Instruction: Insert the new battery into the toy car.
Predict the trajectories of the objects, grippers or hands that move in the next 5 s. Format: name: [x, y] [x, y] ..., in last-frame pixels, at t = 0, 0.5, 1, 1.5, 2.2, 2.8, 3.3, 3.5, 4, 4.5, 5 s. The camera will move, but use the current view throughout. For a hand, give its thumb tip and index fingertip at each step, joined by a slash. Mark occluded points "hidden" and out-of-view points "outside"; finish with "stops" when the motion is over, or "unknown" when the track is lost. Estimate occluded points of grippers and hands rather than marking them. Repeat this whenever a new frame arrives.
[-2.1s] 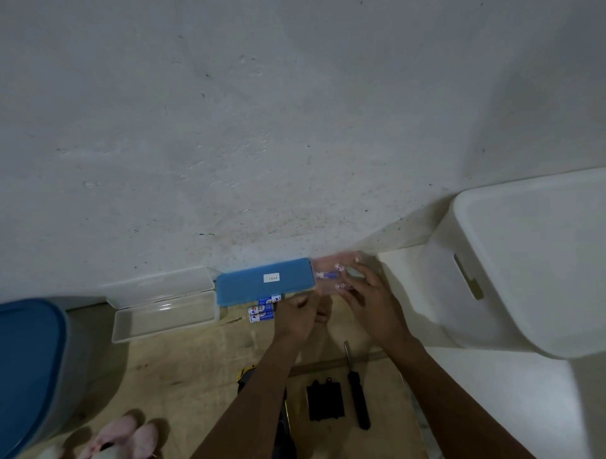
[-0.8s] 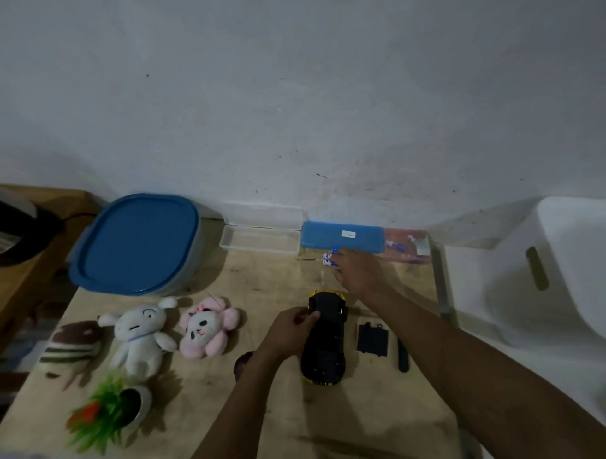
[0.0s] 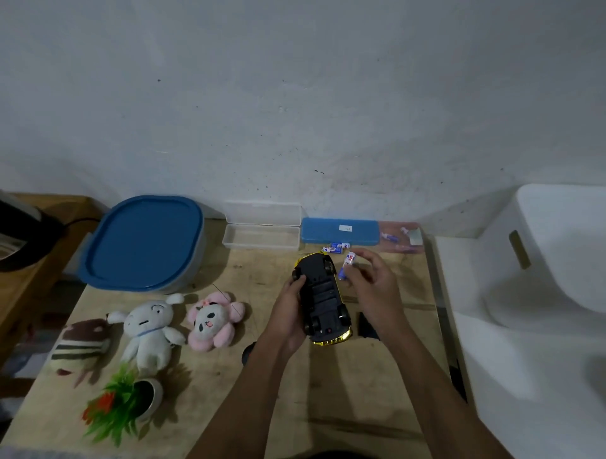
black and yellow toy car: [322, 298] [329, 292] [323, 287] [300, 278] [298, 259] [301, 270] [298, 272] [299, 272] [310, 276] [300, 275] [298, 267]
blue and white battery: [347, 264] [336, 280] [326, 278] [296, 264] [294, 247] [304, 259] [303, 263] [302, 263] [312, 268] [298, 265] [295, 255]
blue and white battery: [331, 250] [331, 250] [331, 250] [331, 250] [334, 232] [305, 268] [310, 271] [311, 273] [316, 276] [300, 273] [298, 263]
left hand: [308, 278]/[314, 273] [318, 275]/[317, 250] [311, 271]/[304, 243] [283, 259]/[271, 239] [282, 241]/[269, 222] [291, 254]/[274, 225] [289, 257]/[274, 227] [290, 258]/[274, 228] [297, 261]/[284, 229] [285, 257]/[273, 233] [283, 250]/[271, 229]
right hand: [345, 264]/[347, 250] [335, 280]/[345, 275] [332, 278]/[337, 274] [337, 255]/[334, 248] [333, 231]/[334, 227] [305, 275]/[304, 260] [298, 281]/[297, 266] [297, 279]/[301, 267] [302, 278]/[311, 268] [339, 266]/[339, 258] [345, 257]/[340, 246]

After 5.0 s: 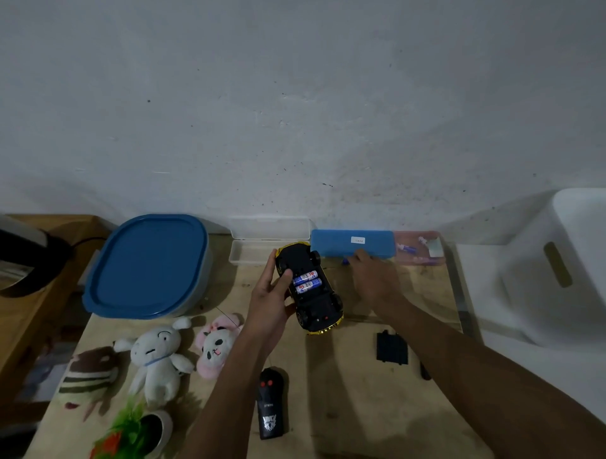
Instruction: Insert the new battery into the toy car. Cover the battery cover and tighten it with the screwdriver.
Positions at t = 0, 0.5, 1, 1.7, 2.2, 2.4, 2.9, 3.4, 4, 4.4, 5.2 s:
black and yellow toy car: [309, 288] [306, 290] [309, 302] [319, 309] [315, 301] [316, 301] [327, 315] [323, 314] [334, 328] [340, 336] [344, 340]
blue and white battery: [305, 277] [302, 277] [305, 289] [318, 294] [317, 288] [317, 290] [324, 301] [318, 299] [322, 313] hidden hidden
blue and white battery: [309, 286] [305, 285] [310, 298] [323, 303] [320, 296] [320, 298] [327, 311] [321, 309] [323, 323] hidden hidden
blue and white battery: [347, 261] [353, 269] [343, 307] [334, 310] [324, 308] [325, 310] [330, 320] [324, 318] [334, 332] [337, 345] hidden
black battery cover: [391, 347] [391, 347] [391, 347] [391, 347] [391, 347] [391, 347] [391, 347] [394, 352] [354, 328] [343, 334] [345, 338]
left hand: [292, 273]/[278, 249] [288, 274]/[271, 250] [290, 285]/[272, 256] [301, 291]/[281, 256] [297, 282]/[279, 246] [298, 283]/[282, 248] [307, 297]/[291, 264] [301, 297]/[284, 266] [316, 300]/[307, 267] [322, 307]/[316, 270] [327, 310]/[322, 273]
right hand: [359, 272]/[353, 260] [356, 263]/[354, 251] [340, 310]/[348, 290] [331, 313]/[347, 302] [329, 319]/[336, 299] [331, 318]/[335, 301] [388, 351]/[411, 335] [397, 344]/[404, 337] [372, 313]/[365, 305] [359, 317]/[353, 309] [356, 322]/[351, 310]

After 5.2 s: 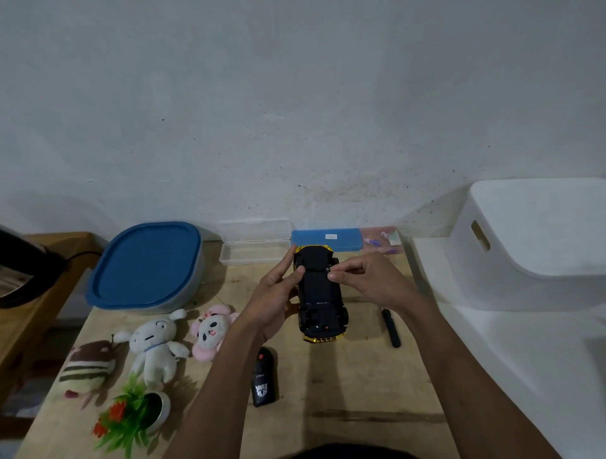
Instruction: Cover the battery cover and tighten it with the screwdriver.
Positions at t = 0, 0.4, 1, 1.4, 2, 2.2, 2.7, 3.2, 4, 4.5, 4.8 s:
black and yellow toy car: [320, 293] [321, 294] [320, 293] [322, 294] [322, 299] [322, 298] [324, 293] [323, 293] [317, 281] [312, 279] [312, 279]
black-handled screwdriver: [389, 323] [389, 323] [389, 323] [389, 323] [389, 323] [389, 323] hidden hidden [385, 285] [351, 277] [352, 277]
left hand: [305, 269]/[300, 244] [307, 268]/[303, 243] [308, 267]/[305, 242] [310, 267]/[307, 243] [310, 270]/[307, 248] [310, 272]/[304, 249] [309, 268]/[303, 246] [313, 279]/[303, 247] [307, 268]/[293, 238] [303, 267]/[285, 236] [304, 266]/[285, 235]
right hand: [328, 275]/[324, 269] [330, 275]/[326, 269] [333, 275]/[330, 270] [333, 275]/[329, 271] [327, 281]/[329, 277] [324, 281]/[328, 276] [327, 278]/[323, 285] [327, 279]/[321, 285] [383, 290]/[375, 300] [345, 273]/[340, 272] [346, 273]/[340, 272]

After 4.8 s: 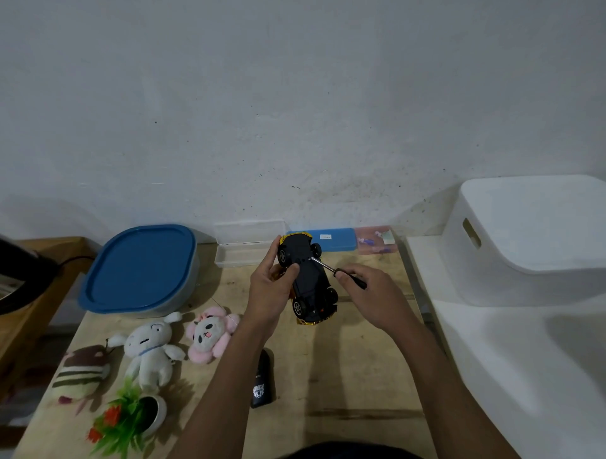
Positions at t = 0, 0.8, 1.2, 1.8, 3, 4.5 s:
black-handled screwdriver: [345, 274] [345, 274] [345, 274] [344, 274] [338, 260] [335, 265]
right hand: [340, 271]/[334, 271] [341, 272]/[337, 270] [341, 271]/[337, 269] [340, 272]/[337, 270] [332, 266]/[341, 258] [332, 259]/[351, 270]

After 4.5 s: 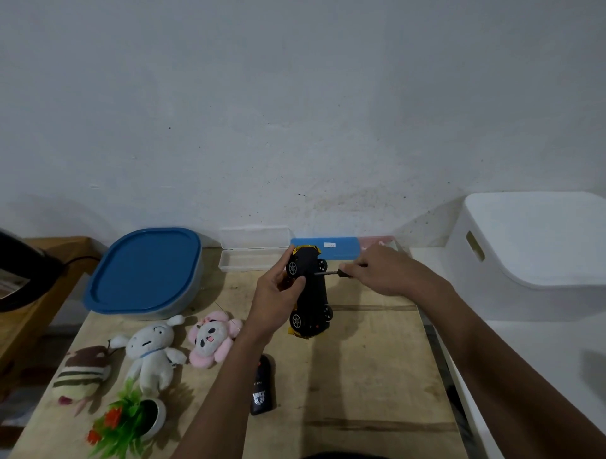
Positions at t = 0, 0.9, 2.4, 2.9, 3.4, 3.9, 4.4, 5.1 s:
black and yellow toy car: [309, 291] [309, 280] [302, 280] [297, 278] [289, 271] [294, 279] [297, 282] [299, 284]
black battery cover: [312, 290] [314, 278] [307, 279] [302, 277] [294, 271] [299, 279] [302, 282] [303, 284]
black-handled screwdriver: [342, 273] [349, 263] [342, 272] [338, 267] [327, 264] [334, 270] stops
left hand: [301, 281]/[293, 246] [303, 268]/[293, 231] [297, 270]/[290, 231] [291, 266]/[286, 229] [285, 261]/[282, 223] [290, 266]/[293, 229] stops
right hand: [338, 267]/[356, 278] [342, 269]/[359, 268] [335, 281]/[347, 269] [332, 272]/[344, 270] [324, 261]/[336, 273] [330, 257]/[338, 277] [324, 279]/[337, 276] [329, 261]/[346, 278]

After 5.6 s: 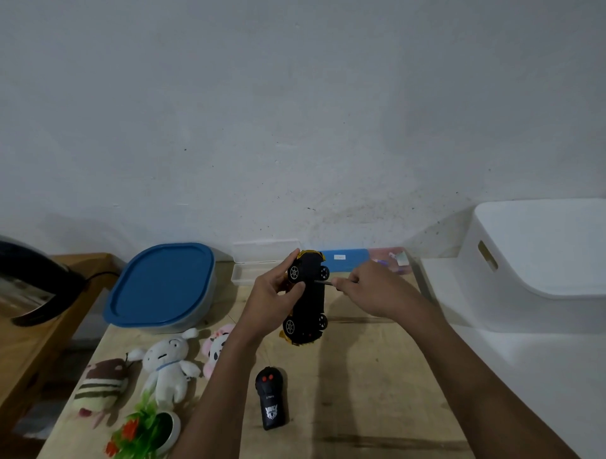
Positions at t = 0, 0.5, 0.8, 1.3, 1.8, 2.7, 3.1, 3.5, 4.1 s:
black and yellow toy car: [306, 297] [304, 301] [298, 292] [294, 281] [295, 267] [290, 267] [294, 271] stops
black battery cover: [311, 297] [308, 301] [304, 293] [299, 281] [300, 269] [296, 269] [300, 273] stops
black-handled screwdriver: [336, 284] [341, 297] [337, 293] [332, 286] [337, 274] [333, 270] [333, 279] [336, 270] [337, 276]
left hand: [302, 283]/[299, 246] [300, 289]/[299, 252] [295, 282]/[296, 246] [290, 269]/[288, 233] [292, 257]/[291, 221] [287, 256]/[284, 221] [292, 260]/[289, 226] stops
right hand: [332, 276]/[354, 293] [333, 285]/[340, 304] [327, 299]/[337, 299] [330, 275]/[322, 293] [325, 279]/[338, 273] [322, 273]/[332, 278] [331, 263]/[323, 282] [326, 270]/[335, 273] [328, 276]/[333, 285]

